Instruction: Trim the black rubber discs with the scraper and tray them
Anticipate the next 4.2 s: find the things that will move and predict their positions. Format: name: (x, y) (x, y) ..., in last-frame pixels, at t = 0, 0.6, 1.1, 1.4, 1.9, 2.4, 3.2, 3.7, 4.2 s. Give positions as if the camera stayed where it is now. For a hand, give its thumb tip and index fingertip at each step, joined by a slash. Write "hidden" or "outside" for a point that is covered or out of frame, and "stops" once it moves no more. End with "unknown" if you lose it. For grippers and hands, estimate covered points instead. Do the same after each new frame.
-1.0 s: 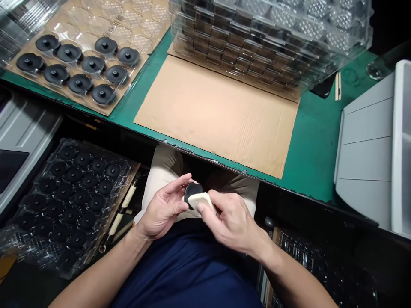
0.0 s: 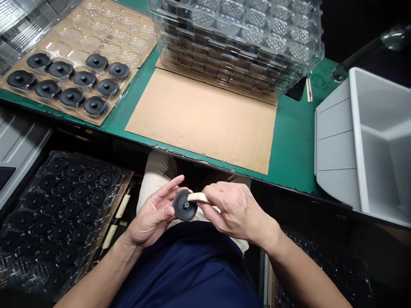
cream wedge-shaped scraper: (198, 198) (248, 138) stops
black rubber disc: (185, 205) (197, 198) (200, 197) (189, 204) (191, 203) (198, 205) (203, 208) (195, 213) (194, 218)
left hand: (177, 208)/(182, 178) (188, 201)/(190, 176) (204, 203)/(201, 176) (198, 194)/(198, 188) (202, 205)/(196, 178) (192, 190)/(197, 187) (199, 216)/(203, 189) (195, 233)/(195, 197) (195, 236)/(193, 204)
right hand: (202, 201)/(211, 207) (219, 187)/(214, 197) (211, 196)/(202, 210) (201, 207)/(193, 223) (205, 199)/(195, 217) (208, 194)/(203, 216) (212, 194)/(206, 220) (214, 209)/(203, 230) (206, 219)/(206, 237)

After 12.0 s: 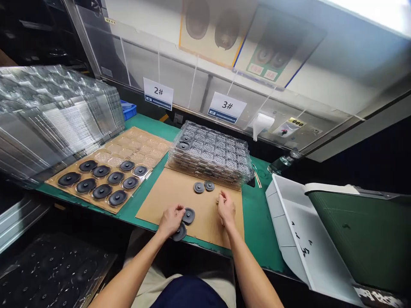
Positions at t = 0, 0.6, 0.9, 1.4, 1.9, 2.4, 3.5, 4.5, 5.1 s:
cream wedge-shaped scraper: hidden (229, 221) (229, 221) (231, 223) (232, 225) (221, 250) (214, 253) (205, 252) (202, 254)
black rubber disc: (179, 232) (190, 241) (175, 244) (173, 258) (192, 248) (199, 256) (197, 262) (194, 262) (188, 263)
black rubber disc: (199, 187) (199, 187) (199, 187) (202, 198) stops
left hand: (186, 207)/(183, 211) (191, 247)/(190, 229) (178, 252)/(172, 225) (168, 260)/(172, 240) (191, 256)/(186, 229) (202, 270)/(192, 239) (189, 255)/(192, 241) (187, 246)/(197, 244) (190, 250)/(198, 260)
right hand: (217, 194)/(219, 192) (198, 236)/(192, 255) (192, 208)/(190, 211) (211, 206)/(206, 197) (231, 225)/(230, 219) (220, 257)/(214, 251) (215, 266)/(210, 271) (211, 259)/(205, 263) (198, 272)/(193, 264)

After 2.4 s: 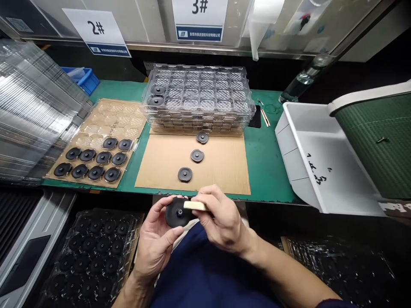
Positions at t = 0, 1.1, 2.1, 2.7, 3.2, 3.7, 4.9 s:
cream wedge-shaped scraper: (195, 205) (192, 207) (183, 208) (180, 211) (177, 213) (172, 214) (170, 209)
black rubber disc: (179, 213) (180, 217) (178, 218) (174, 219) (164, 213) (175, 223) (158, 215)
left hand: (182, 225)/(170, 199) (167, 214)/(175, 199) (167, 206)/(182, 201) (175, 207)/(185, 213) (149, 206)/(162, 195) (164, 210)/(179, 204) (152, 226)/(148, 202)
right hand: (199, 210)/(192, 206) (196, 219)/(194, 222) (192, 213)/(190, 216) (183, 224)/(176, 219) (186, 214)/(186, 220) (181, 215)/(178, 213) (174, 220)/(181, 224)

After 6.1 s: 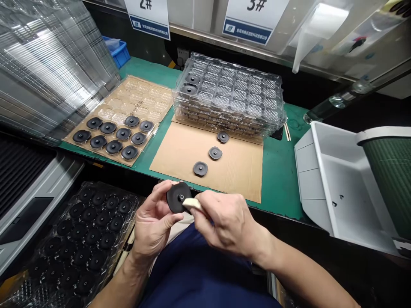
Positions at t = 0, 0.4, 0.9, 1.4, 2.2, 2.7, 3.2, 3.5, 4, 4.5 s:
cream wedge-shaped scraper: (192, 204) (196, 196) (204, 194) (204, 200) (236, 163) stops
black rubber disc: (179, 198) (183, 198) (189, 200) (189, 204) (194, 204) (203, 204) (203, 201) (201, 199) (201, 200) (205, 205)
left hand: (186, 212)/(172, 184) (186, 211)/(174, 183) (184, 209)/(182, 183) (183, 209)/(185, 187) (200, 207)/(197, 186) (210, 206)/(204, 186) (186, 187)/(202, 184) (175, 188)/(197, 182) (175, 186)/(199, 182) (182, 188)/(204, 185)
right hand: (195, 208)/(201, 214) (199, 207)/(205, 215) (206, 206)/(214, 215) (206, 208)/(212, 214) (237, 164)/(238, 169) stops

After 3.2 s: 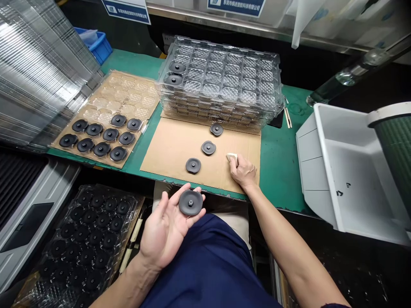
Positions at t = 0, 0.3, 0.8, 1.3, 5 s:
left hand: (171, 190)/(191, 184) (157, 192)/(185, 183) (156, 191)/(186, 183) (165, 192)/(191, 186) (103, 218)/(110, 213)

